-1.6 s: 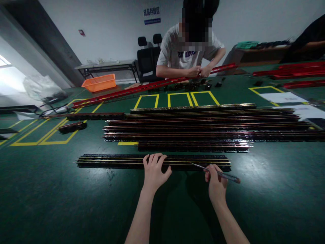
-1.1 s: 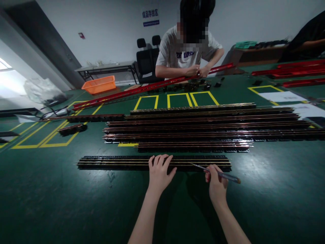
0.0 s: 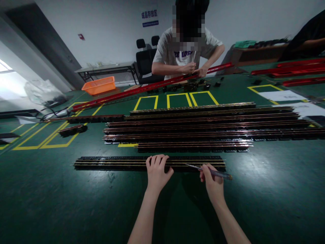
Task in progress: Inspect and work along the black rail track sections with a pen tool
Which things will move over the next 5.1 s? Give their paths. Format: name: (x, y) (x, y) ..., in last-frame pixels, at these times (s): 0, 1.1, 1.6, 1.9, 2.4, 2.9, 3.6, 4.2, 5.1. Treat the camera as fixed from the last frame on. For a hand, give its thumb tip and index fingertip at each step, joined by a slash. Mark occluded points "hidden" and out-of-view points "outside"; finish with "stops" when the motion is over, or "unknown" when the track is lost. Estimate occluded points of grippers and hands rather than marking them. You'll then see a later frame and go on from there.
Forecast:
black rail track section with brass rails: (150, 163) (150, 163) (149, 163) (149, 163) (149, 163) (146, 163) (146, 163) (144, 163) (143, 163)
gray pen tool: (213, 172) (218, 173) (219, 173) (219, 173) (221, 173) (221, 174) (222, 174) (221, 173) (218, 173)
right hand: (202, 165)/(199, 173) (206, 164)/(203, 172) (207, 164)/(203, 171) (208, 165)/(204, 172) (209, 165)/(205, 172) (209, 165)/(206, 172) (212, 165)/(207, 171) (210, 165)/(205, 171) (206, 165)/(203, 171)

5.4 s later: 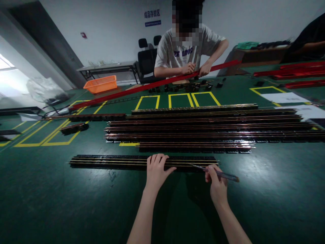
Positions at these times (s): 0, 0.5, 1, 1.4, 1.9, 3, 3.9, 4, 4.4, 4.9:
black rail track section with brass rails: (144, 162) (142, 162) (140, 162) (139, 162) (138, 162) (138, 162) (134, 162) (134, 162) (134, 162) (131, 163)
left hand: (173, 166)/(168, 158) (171, 165)/(168, 159) (168, 165)/(168, 158) (168, 165)/(169, 158) (167, 165)/(168, 158) (166, 165)/(167, 158) (172, 167)/(172, 157) (173, 167)/(172, 158) (173, 167)/(171, 158) (169, 165)/(169, 158)

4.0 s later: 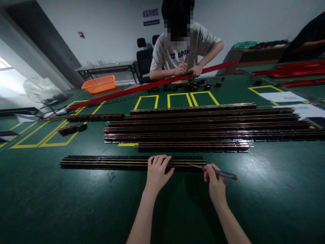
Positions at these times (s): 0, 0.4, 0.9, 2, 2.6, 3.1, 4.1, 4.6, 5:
gray pen tool: (218, 172) (219, 172) (220, 173) (223, 174) (228, 175) (225, 174) hidden (222, 180) (207, 179)
left hand: (172, 167)/(171, 157) (172, 166)/(170, 158) (168, 165)/(168, 158) (168, 165)/(167, 159) (167, 165)/(166, 158) (167, 164)/(166, 158) (167, 165)/(166, 158) (160, 166)/(157, 155) (164, 165)/(159, 156)
right hand: (207, 165)/(204, 173) (207, 165)/(204, 173) (209, 164)/(205, 173) (212, 165)/(208, 172) stops

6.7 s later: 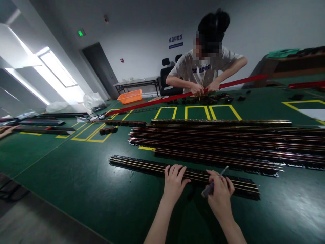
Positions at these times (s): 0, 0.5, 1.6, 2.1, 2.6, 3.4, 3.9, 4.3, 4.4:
black rail track section with brass rails: (175, 173) (177, 173) (191, 177) (193, 178) (204, 181) (219, 183) (221, 185) (232, 185) (232, 185)
gray pen tool: (213, 184) (209, 183) (214, 185) (209, 185) (217, 185) (219, 184) (212, 185) (220, 186) (213, 185)
right hand: (209, 187)/(207, 183) (207, 185)/(204, 182) (214, 188)/(208, 183) (208, 187)/(204, 184) (213, 189)/(211, 184) (213, 189)/(211, 184) (210, 187)/(207, 183) (216, 188)/(215, 183) (211, 189)/(209, 184)

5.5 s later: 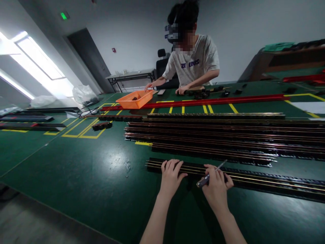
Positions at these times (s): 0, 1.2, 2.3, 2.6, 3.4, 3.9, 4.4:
black rail track section with brass rails: (235, 178) (243, 178) (248, 181) (249, 181) (241, 178) (239, 177) (240, 180)
gray pen tool: (209, 177) (212, 179) (220, 181) (222, 181) (225, 189) (217, 158) (195, 153)
left hand: (185, 172)/(183, 162) (183, 172)/(182, 163) (180, 173)/(176, 160) (175, 173)/(174, 161) (186, 174)/(183, 164) (186, 176)/(182, 166) (181, 177)/(178, 167)
right hand: (207, 179)/(205, 175) (208, 182)/(207, 178) (214, 181)/(213, 179) (216, 180)/(215, 180) (216, 176)/(214, 168) (204, 155)/(205, 160) (186, 151)/(189, 157)

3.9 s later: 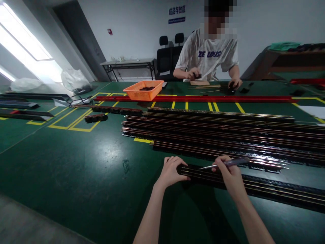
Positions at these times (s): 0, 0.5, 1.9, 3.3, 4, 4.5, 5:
black rail track section with brass rails: (252, 186) (253, 188) (254, 187) (261, 189) (261, 188) (259, 188) (258, 189)
gray pen tool: (229, 163) (203, 155) (203, 157) (198, 157) (206, 159) (210, 159) (210, 159)
left hand: (191, 180)/(187, 168) (185, 180)/(181, 169) (184, 180)/(182, 167) (179, 176)/(177, 167) (179, 177)/(178, 166) (182, 180)/(178, 166) (180, 179)/(177, 167)
right hand: (215, 159)/(214, 164) (193, 153)/(195, 159) (194, 153)/(197, 160) (188, 155)/(191, 161) (197, 155)/(199, 163) (200, 154)/(202, 162) (199, 155)/(201, 162)

